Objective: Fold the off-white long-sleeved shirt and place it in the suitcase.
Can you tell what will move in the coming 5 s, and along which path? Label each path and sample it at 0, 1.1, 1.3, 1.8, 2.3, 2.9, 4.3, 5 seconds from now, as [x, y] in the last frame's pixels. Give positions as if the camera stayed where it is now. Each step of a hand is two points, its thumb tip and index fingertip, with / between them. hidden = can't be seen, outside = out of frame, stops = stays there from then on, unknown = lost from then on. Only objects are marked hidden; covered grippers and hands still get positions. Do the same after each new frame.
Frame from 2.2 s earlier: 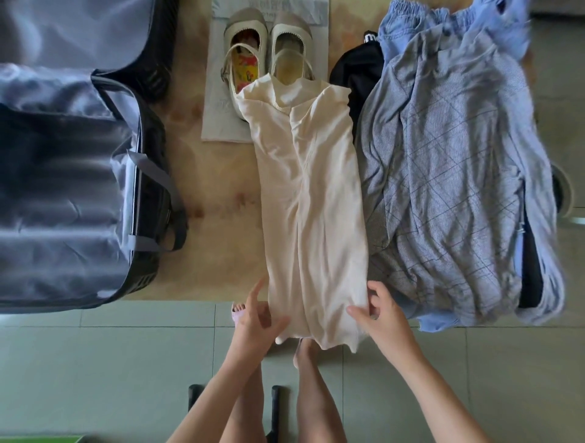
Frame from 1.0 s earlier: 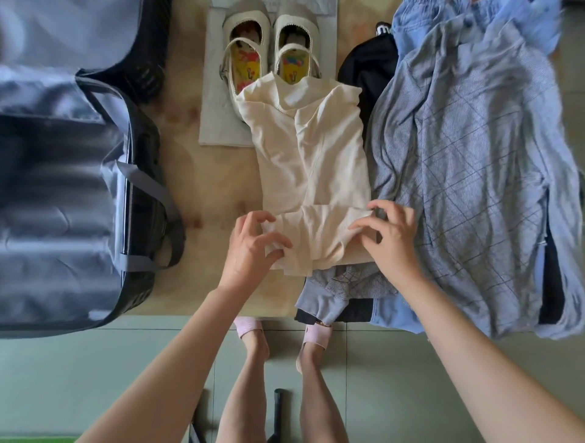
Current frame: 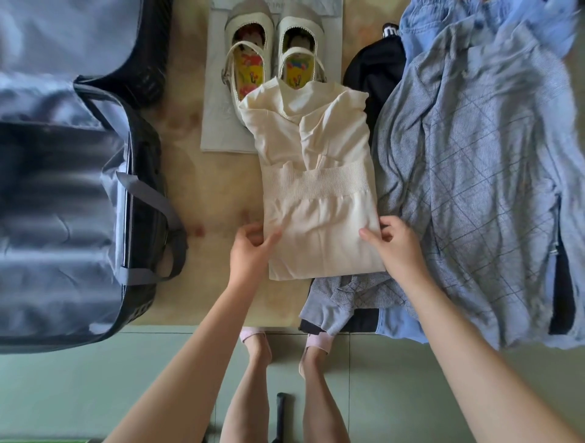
off-white long-sleeved shirt: [316, 183] [317, 193] [318, 191] [315, 194] [314, 192] [318, 189] [321, 222] [316, 170]
left hand: [278, 229]/[263, 227] [266, 235]/[267, 223] [279, 200]/[286, 187] [303, 189]/[306, 183] [296, 193]/[304, 179] [291, 270]/[276, 264] [275, 313]/[283, 300] [259, 147]/[237, 146]
right hand: [361, 230]/[372, 222] [379, 230]/[379, 221] [355, 188]/[348, 179] [316, 176]/[313, 175] [317, 192]/[318, 178] [378, 256]/[389, 253] [384, 298]/[378, 291] [362, 125]/[375, 122]

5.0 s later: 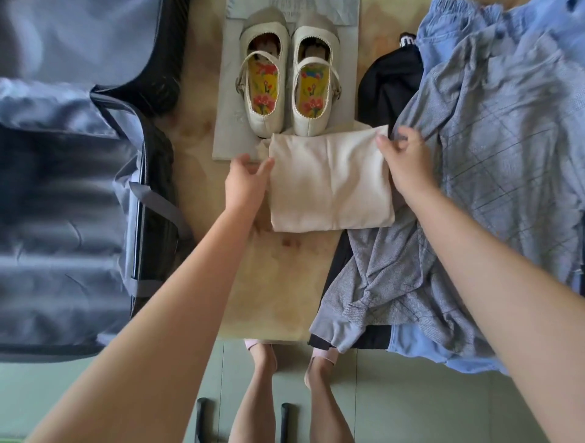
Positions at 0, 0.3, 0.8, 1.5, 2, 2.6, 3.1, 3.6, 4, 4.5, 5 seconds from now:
off-white long-sleeved shirt: [329, 181] [329, 181] [322, 213] [324, 215] [313, 237] [155, 177] outside outside outside outside outside
left hand: [272, 157]/[249, 155] [289, 203]/[276, 204] [274, 233]/[263, 226] [288, 235]/[287, 203] [272, 252]/[271, 212] [7, 183]/outside outside outside outside outside outside
right hand: [377, 137]/[391, 133] [371, 194]/[378, 194] [370, 223]/[381, 222] [364, 226]/[360, 194] [355, 257]/[347, 208] [146, 202]/[142, 108] outside outside outside outside outside

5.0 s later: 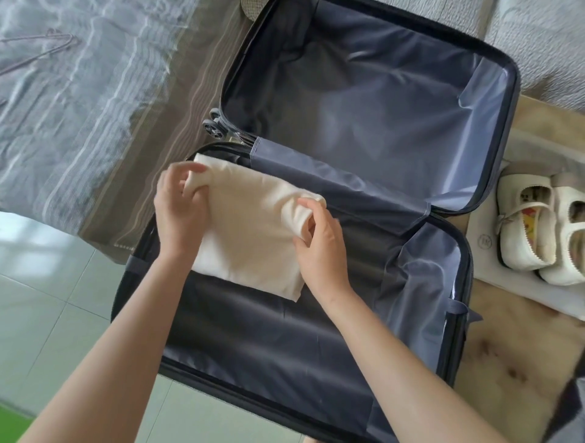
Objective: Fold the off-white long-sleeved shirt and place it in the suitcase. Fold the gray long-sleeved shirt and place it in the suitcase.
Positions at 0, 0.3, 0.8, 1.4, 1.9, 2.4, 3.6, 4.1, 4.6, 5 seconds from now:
off-white long-sleeved shirt: [249, 228] [259, 228] [255, 226] [259, 227] [242, 205] stops
gray long-sleeved shirt: [576, 431] [576, 431] [576, 431] [576, 431] [576, 431] [576, 431] outside outside outside outside
left hand: [199, 187]/[204, 170] [211, 200]/[216, 179] [251, 234]/[234, 190] [252, 228]/[236, 189] [327, 238]/[332, 215] [567, 322]/[575, 298] outside outside [559, 351]/[552, 353] [488, 341]/[475, 339]
right hand: [302, 236]/[297, 202] [298, 234]/[301, 201] [263, 265]/[285, 212] [268, 263]/[303, 205] [374, 270]/[400, 229] outside outside outside outside outside

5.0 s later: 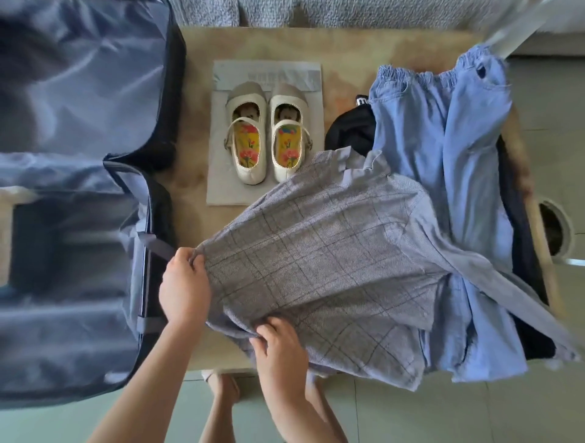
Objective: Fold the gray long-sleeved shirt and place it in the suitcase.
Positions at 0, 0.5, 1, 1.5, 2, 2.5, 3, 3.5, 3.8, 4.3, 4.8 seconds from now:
gray long-sleeved shirt: [329, 260] [330, 270] [341, 279] [341, 288] [343, 288] [329, 276] [308, 243] [320, 255] [312, 250] [309, 250] [307, 241]
left hand: [195, 254]/[195, 257] [273, 208]/[264, 195] [296, 205]/[291, 211] [304, 229]/[291, 221] [304, 226]/[288, 220] [248, 196]/[242, 201] [190, 169]/[196, 140] [255, 236]/[267, 223] [275, 290]/[281, 263] [283, 383]/[270, 357] [260, 364]/[259, 363]
right hand: [244, 351]/[250, 344] [380, 221]/[389, 213] [387, 195]/[406, 190] [389, 192]/[393, 190] [380, 199]/[378, 200] [394, 181]/[386, 179] [365, 120]/[380, 136] [355, 222]/[363, 204] [346, 292]/[355, 256] [309, 391]/[313, 350] [332, 352]/[329, 351]

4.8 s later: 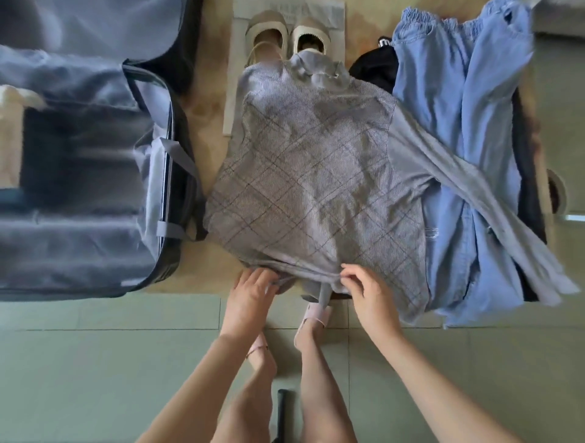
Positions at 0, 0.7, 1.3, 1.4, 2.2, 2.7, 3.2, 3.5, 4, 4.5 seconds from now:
gray long-sleeved shirt: [320, 183] [318, 188] [321, 186] [320, 184] [327, 184] [331, 186] [330, 187] [331, 182] [324, 178] [334, 171]
left hand: [275, 284]/[272, 286] [246, 308]/[252, 306] [321, 311]/[306, 286] [322, 310]/[305, 287] [305, 314]/[309, 291] [332, 297]/[336, 259] [280, 228]/[267, 207] [253, 187]/[233, 165] [243, 161]/[233, 161] [272, 205]/[296, 184]
right hand: [344, 279]/[342, 277] [334, 314]/[338, 286] [368, 306]/[389, 295] [359, 310]/[379, 296] [395, 285]/[413, 274] [442, 279]/[441, 281] [355, 245]/[357, 221] [300, 214]/[310, 178] [287, 202]/[297, 176] [272, 149]/[282, 148]

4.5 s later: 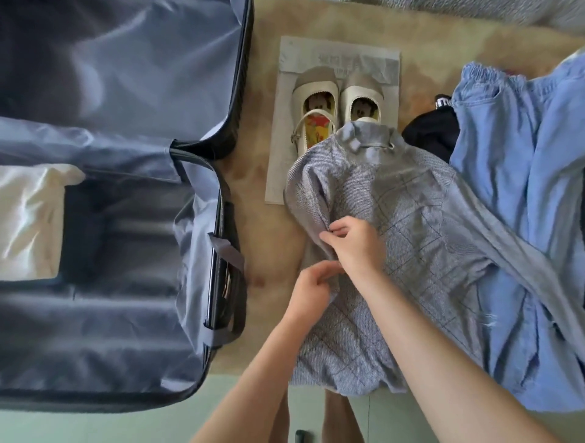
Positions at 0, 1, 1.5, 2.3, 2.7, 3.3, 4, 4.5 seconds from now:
left hand: [318, 293]/[345, 270] [328, 244]/[320, 243] [326, 236]/[317, 232] [296, 217]/[309, 223] [282, 185]/[283, 173] [271, 247]/[267, 230] [272, 186]/[262, 174] [310, 210]/[289, 191]
right hand: [320, 230]/[330, 226] [370, 236]/[370, 234] [364, 229]/[371, 214] [320, 262]/[321, 256] [309, 259]/[308, 240] [303, 236]/[297, 217] [342, 235]/[339, 216] [290, 253]/[297, 235]

